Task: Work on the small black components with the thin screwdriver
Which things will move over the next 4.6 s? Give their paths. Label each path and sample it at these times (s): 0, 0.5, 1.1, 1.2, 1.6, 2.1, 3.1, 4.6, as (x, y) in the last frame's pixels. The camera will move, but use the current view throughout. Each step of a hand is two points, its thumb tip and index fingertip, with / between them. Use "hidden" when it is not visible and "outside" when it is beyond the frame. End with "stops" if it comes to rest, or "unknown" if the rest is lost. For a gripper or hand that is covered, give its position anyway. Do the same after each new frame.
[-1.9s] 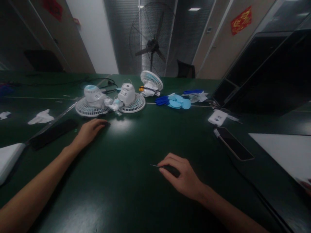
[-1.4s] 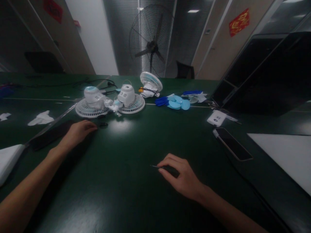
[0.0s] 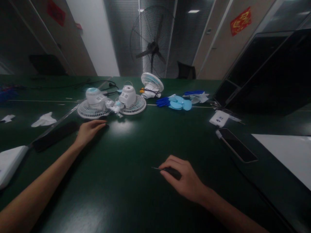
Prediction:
small black component: (105, 126) (106, 126) (111, 131) (118, 136) (149, 168) (148, 170) (110, 129) (103, 127)
left hand: (106, 125)/(106, 122) (106, 127)/(105, 124) (109, 129)/(109, 128) (117, 137)/(119, 136) (149, 175)/(153, 166) (149, 175)/(153, 167) (112, 132)/(112, 126) (101, 124)/(100, 121)

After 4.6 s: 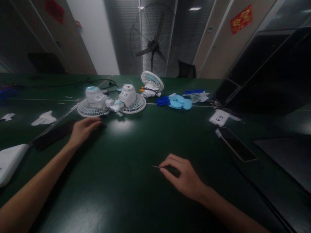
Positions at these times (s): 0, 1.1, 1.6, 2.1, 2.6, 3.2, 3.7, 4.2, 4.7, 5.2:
small black component: (103, 126) (103, 125) (103, 126) (104, 126) (149, 163) (150, 168) (142, 156) (102, 125) stops
left hand: (101, 123)/(100, 120) (101, 125)/(100, 122) (102, 127)/(101, 124) (103, 129)/(104, 125) (145, 166)/(149, 164) (150, 174)/(155, 168) (136, 156)/(143, 155) (99, 129)/(99, 123) (99, 125)/(97, 123) (103, 125)/(101, 125)
right hand: (163, 169)/(160, 170) (163, 170)/(160, 170) (163, 170)/(160, 170) (163, 170)/(160, 170) (164, 168)/(160, 169) (158, 174)/(154, 172) (163, 168)/(160, 167) stops

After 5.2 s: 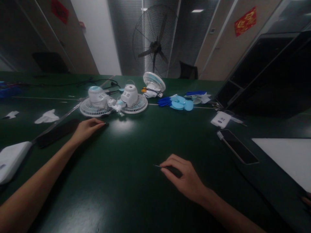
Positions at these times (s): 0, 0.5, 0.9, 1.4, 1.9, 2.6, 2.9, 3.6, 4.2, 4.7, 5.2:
small black component: (106, 125) (106, 125) (139, 148) (150, 165) (152, 166) (150, 162) (135, 143) (108, 124) stops
left hand: (105, 125)/(103, 124) (106, 127)/(106, 125) (133, 151)/(138, 150) (148, 170)/(153, 164) (149, 172)/(156, 165) (149, 167)/(155, 151) (135, 149)/(141, 141) (101, 128)/(100, 123) (106, 124)/(103, 123) (108, 124)/(105, 123) (109, 123)/(107, 123)

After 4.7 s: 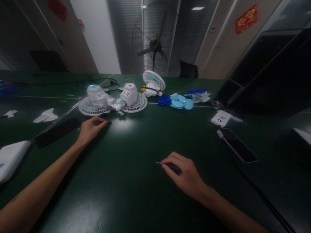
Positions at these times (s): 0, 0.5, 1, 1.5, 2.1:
small black component: (108, 123) (108, 123) (131, 138) (151, 163) (150, 165)
left hand: (107, 123)/(105, 122) (108, 122)/(107, 122) (128, 142)/(131, 140) (148, 168)/(154, 159) (147, 168)/(155, 165)

